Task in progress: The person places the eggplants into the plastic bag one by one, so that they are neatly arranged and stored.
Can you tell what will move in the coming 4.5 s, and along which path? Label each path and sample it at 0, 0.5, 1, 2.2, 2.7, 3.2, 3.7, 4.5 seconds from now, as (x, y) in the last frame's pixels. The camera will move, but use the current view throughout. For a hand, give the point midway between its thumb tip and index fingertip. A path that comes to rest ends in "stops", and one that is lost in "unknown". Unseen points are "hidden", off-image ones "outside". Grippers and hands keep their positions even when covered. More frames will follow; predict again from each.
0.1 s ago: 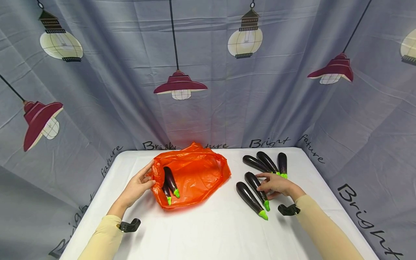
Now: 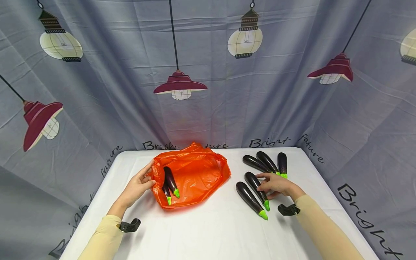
dark purple eggplant with green stem: (257, 189) (258, 186) (257, 179) (242, 175) (231, 175) (220, 176) (210, 179) (195, 179)
right hand: (261, 183) (263, 180) (263, 174) (248, 169) (237, 170) (224, 170) (215, 173) (199, 172)

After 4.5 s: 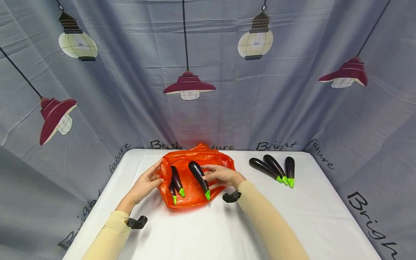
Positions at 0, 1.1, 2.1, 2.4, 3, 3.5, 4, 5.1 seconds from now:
dark purple eggplant with green stem: (200, 179) (185, 178) stops
right hand: (205, 173) (189, 173) (187, 174) (186, 174) (187, 175) (190, 174) (193, 173) (213, 170)

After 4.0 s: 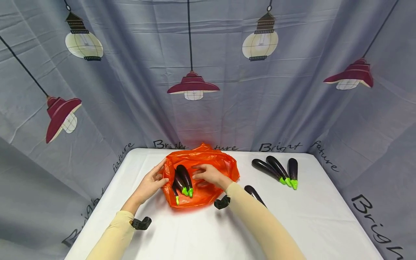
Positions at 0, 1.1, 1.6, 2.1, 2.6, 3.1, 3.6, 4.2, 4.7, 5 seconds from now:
right hand: (196, 173) (216, 170) (225, 170) (239, 171) (262, 167) (279, 163) (294, 161) (303, 164) (303, 166) (303, 168)

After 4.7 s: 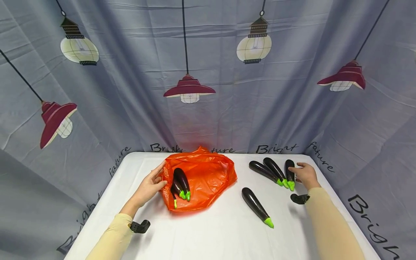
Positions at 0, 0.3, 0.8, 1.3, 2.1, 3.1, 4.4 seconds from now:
dark purple eggplant with green stem: (290, 174) (290, 174) (290, 173) (290, 174) (291, 174) (291, 167) (261, 159)
right hand: (300, 167) (300, 169) (299, 170) (298, 171) (299, 172) (301, 163) (270, 157)

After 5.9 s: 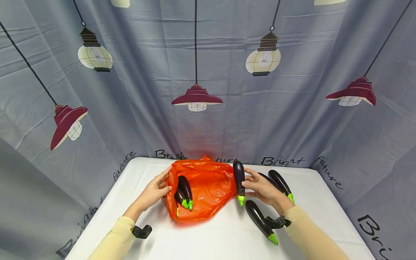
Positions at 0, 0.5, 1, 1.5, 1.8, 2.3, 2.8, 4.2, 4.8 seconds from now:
dark purple eggplant with green stem: (240, 181) (233, 183) (225, 185) (215, 189) (209, 190) (202, 190) (198, 188) (195, 186) (194, 185)
right hand: (246, 176) (239, 178) (231, 180) (220, 183) (214, 184) (207, 184) (203, 182) (199, 181) (198, 180)

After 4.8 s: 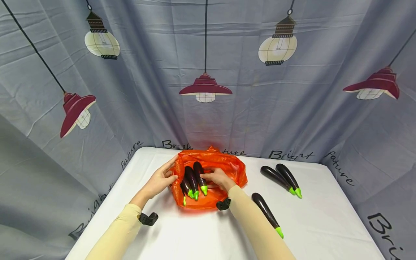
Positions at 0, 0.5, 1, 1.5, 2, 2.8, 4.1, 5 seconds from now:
right hand: (205, 173) (205, 174) (207, 173) (211, 173) (216, 174) (229, 173) (257, 173) (263, 185)

